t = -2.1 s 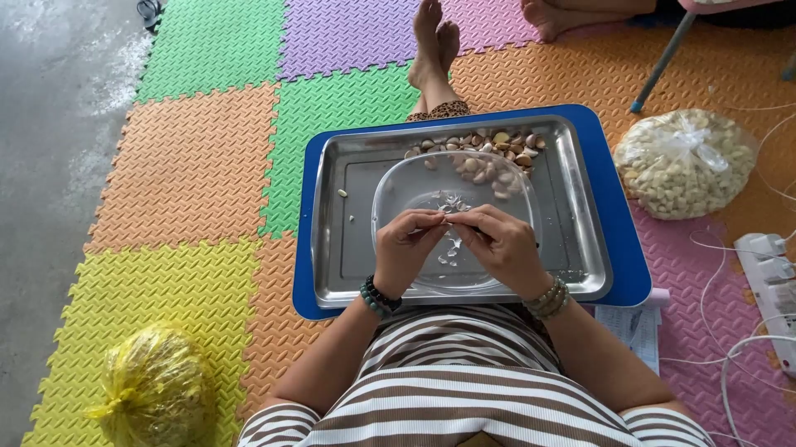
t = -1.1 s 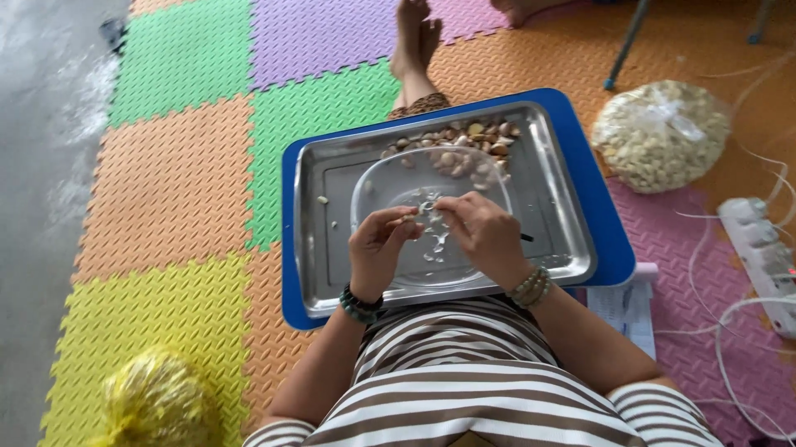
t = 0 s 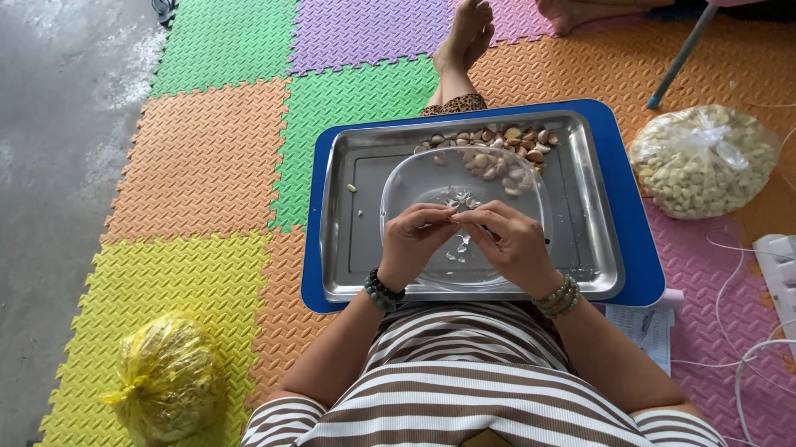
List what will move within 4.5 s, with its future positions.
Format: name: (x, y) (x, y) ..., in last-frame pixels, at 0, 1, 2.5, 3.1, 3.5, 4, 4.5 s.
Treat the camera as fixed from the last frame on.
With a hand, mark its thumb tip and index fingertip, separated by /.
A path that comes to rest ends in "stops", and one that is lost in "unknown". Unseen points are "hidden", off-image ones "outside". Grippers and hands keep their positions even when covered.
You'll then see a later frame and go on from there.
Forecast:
left hand: (459, 227)/(451, 211) (457, 226)/(450, 212) (460, 229)/(453, 215) (454, 224)/(446, 208) (445, 217)/(440, 199) (459, 229)/(455, 214) (462, 233)/(456, 219)
right hand: (465, 223)/(458, 218) (466, 221)/(461, 209) (467, 220)/(456, 215) (473, 211)/(468, 206) (470, 218)/(478, 215) (462, 223)/(457, 216) (466, 222)/(457, 216)

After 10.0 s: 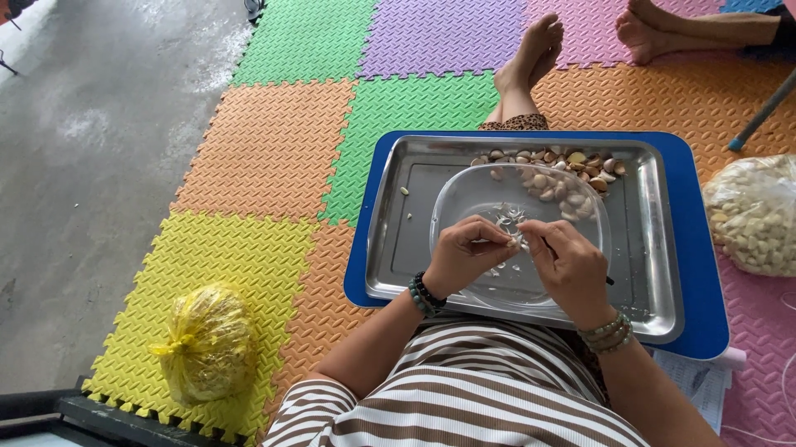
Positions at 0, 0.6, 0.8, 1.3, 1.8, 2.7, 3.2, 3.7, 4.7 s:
garlic clove: (514, 241) (515, 234) (513, 234) (510, 232) (510, 235) (508, 232) (514, 235) (495, 217) (516, 239)
left hand: (513, 250)/(506, 240) (511, 241)/(510, 227) (511, 242)/(511, 228) (512, 243)/(509, 227) (510, 243)/(506, 228) (512, 242)/(510, 227) (515, 245)/(514, 228) (492, 223)/(495, 208) (516, 250)/(517, 232)

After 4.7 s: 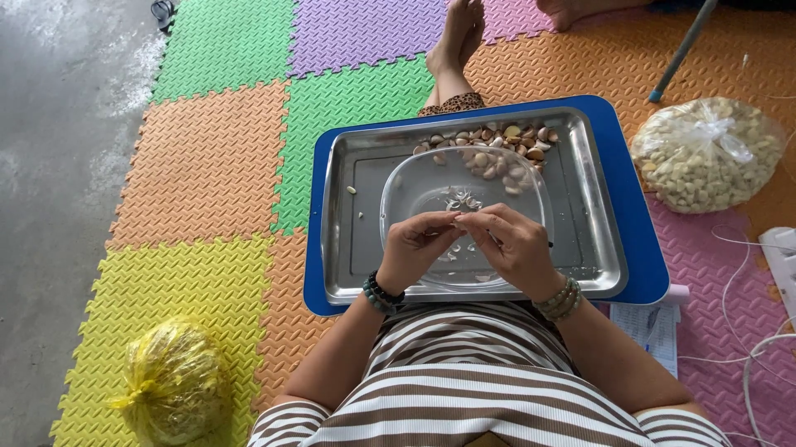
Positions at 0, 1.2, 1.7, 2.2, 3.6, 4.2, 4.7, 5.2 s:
garlic clove: (458, 222) (458, 222) (459, 223) (461, 224) (458, 224) (456, 223) (438, 210) (452, 218)
left hand: (460, 233)/(459, 215) (460, 234)/(459, 214) (461, 234)/(459, 213) (464, 236)/(459, 212) (463, 237)/(456, 221) (460, 235)/(454, 219) (443, 217)/(436, 204) (452, 228)/(444, 215)
right hand: (468, 225)/(460, 217) (469, 223)/(460, 214) (468, 224)/(460, 217) (470, 223)/(460, 212) (469, 224)/(459, 216) (468, 224)/(458, 217) (485, 213)/(475, 205) (466, 222)/(460, 213)

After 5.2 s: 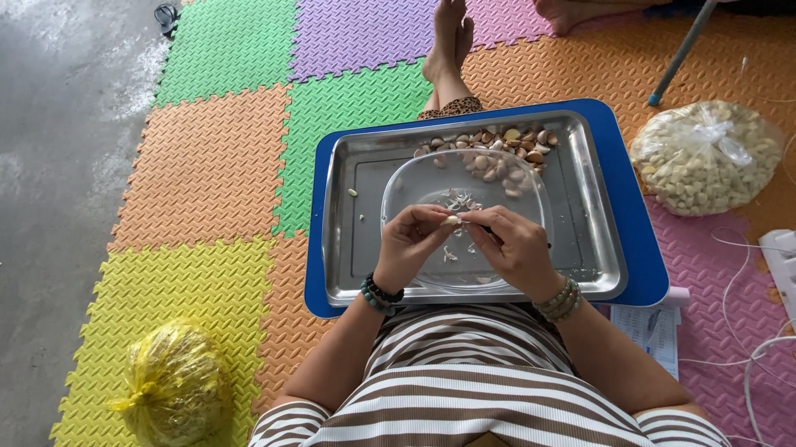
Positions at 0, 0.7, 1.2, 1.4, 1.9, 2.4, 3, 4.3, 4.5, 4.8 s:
garlic clove: (453, 220) (467, 236) (455, 217) stops
small black-handled knife: (499, 233) (523, 231) (502, 231) (502, 232) (501, 232) (507, 229) (507, 230) (504, 230) (508, 228) (501, 231)
left hand: (453, 230)/(445, 216) (471, 245)/(470, 232) (457, 228)/(454, 213) (460, 232)/(456, 215) (461, 231)/(455, 216) (463, 232)/(460, 215) (464, 233)/(461, 212) (459, 226)/(457, 212) stops
right hand: (467, 223)/(460, 214) (485, 207)/(479, 199) (469, 221)/(464, 211) (465, 222)/(459, 216) (468, 221)/(461, 214) (474, 217)/(467, 209) (472, 216)/(465, 208) (468, 219)/(463, 209) (474, 215)/(468, 206) (465, 224)/(459, 215)

